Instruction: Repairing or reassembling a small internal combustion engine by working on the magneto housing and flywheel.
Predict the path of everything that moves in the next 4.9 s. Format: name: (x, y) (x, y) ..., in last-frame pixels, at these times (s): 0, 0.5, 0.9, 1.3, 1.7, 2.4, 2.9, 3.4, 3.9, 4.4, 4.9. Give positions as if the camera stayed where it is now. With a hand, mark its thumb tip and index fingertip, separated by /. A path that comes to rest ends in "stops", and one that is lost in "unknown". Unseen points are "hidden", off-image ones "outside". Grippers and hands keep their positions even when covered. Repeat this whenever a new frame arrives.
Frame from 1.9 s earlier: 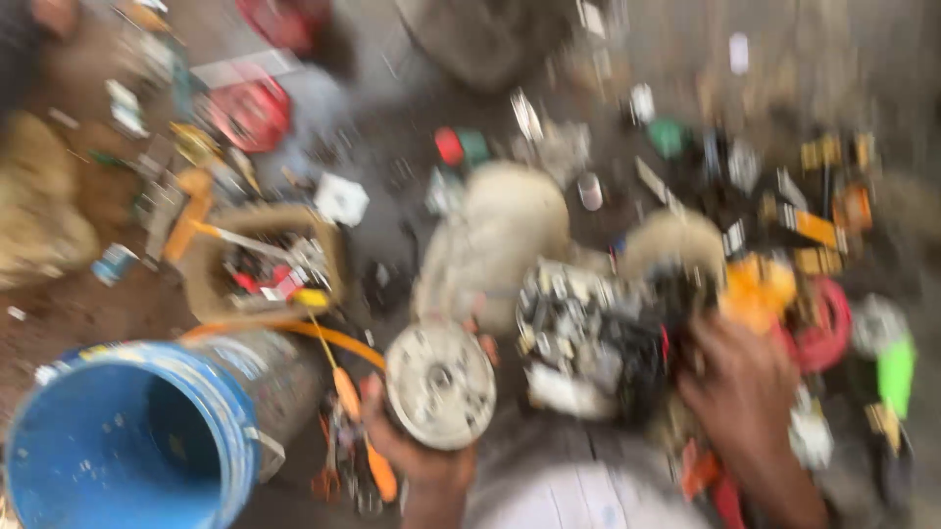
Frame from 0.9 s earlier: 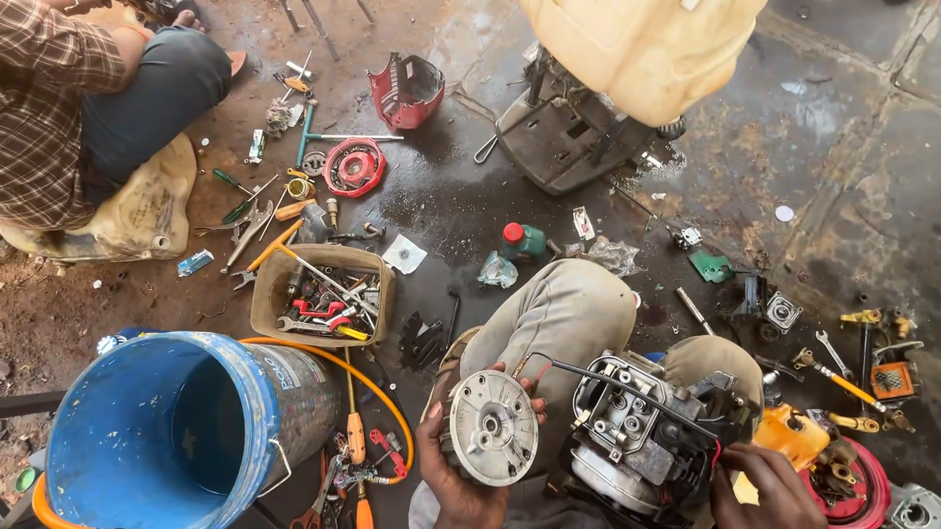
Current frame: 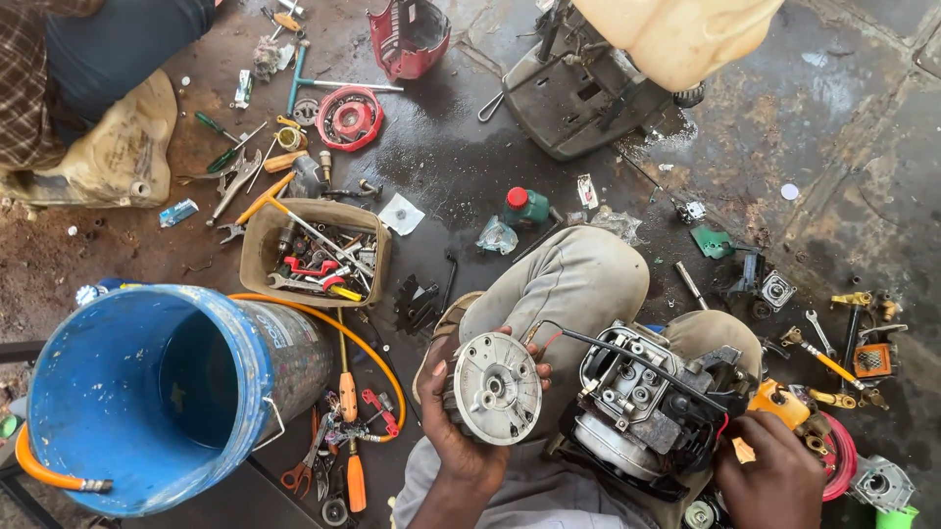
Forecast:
round silver flywheel: (494, 388) (496, 384) (497, 380) (501, 372) (500, 370) (499, 363) (497, 364) (513, 338) (513, 322) (586, 389) (640, 470)
left hand: (438, 364)/(507, 331) (439, 361)/(509, 329) (444, 356)/(511, 325) (447, 347)/(513, 317) (446, 347)/(511, 317) (445, 339)/(513, 312) (441, 338)/(509, 310) (473, 313)/(525, 293) (485, 296)/(520, 267) (557, 350)/(621, 348) (585, 369)/(668, 420)
right hand: (725, 443)/(733, 425) (731, 440)/(742, 423) (745, 413)/(745, 394) (788, 365)/(795, 349) unknown

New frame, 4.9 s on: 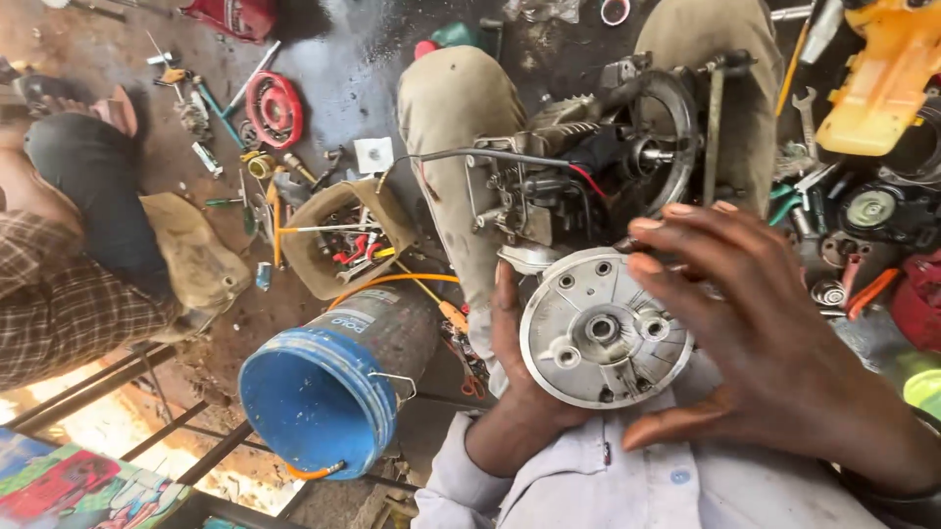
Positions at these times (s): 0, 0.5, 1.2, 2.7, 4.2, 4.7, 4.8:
round silver flywheel: (603, 328) (648, 341) (668, 304) (675, 182) (693, 151) (674, 160) (679, 158)
small engine block: (588, 169) (588, 169) (588, 169) (510, 198) (612, 130) (595, 137) (601, 134)
left hand: (490, 272)/(615, 250) (532, 221)/(699, 234) (539, 228)/(682, 232) (500, 254)/(441, 181) (647, 216)/(641, 113) (632, 215)/(652, 119) (638, 218)/(656, 120)
right hand: (633, 456)/(643, 263) (645, 431)/(633, 311) (678, 431)/(743, 239) (641, 251)/(684, 133) (644, 249)/(751, 111) (632, 241)/(757, 100) (640, 237)/(768, 101)

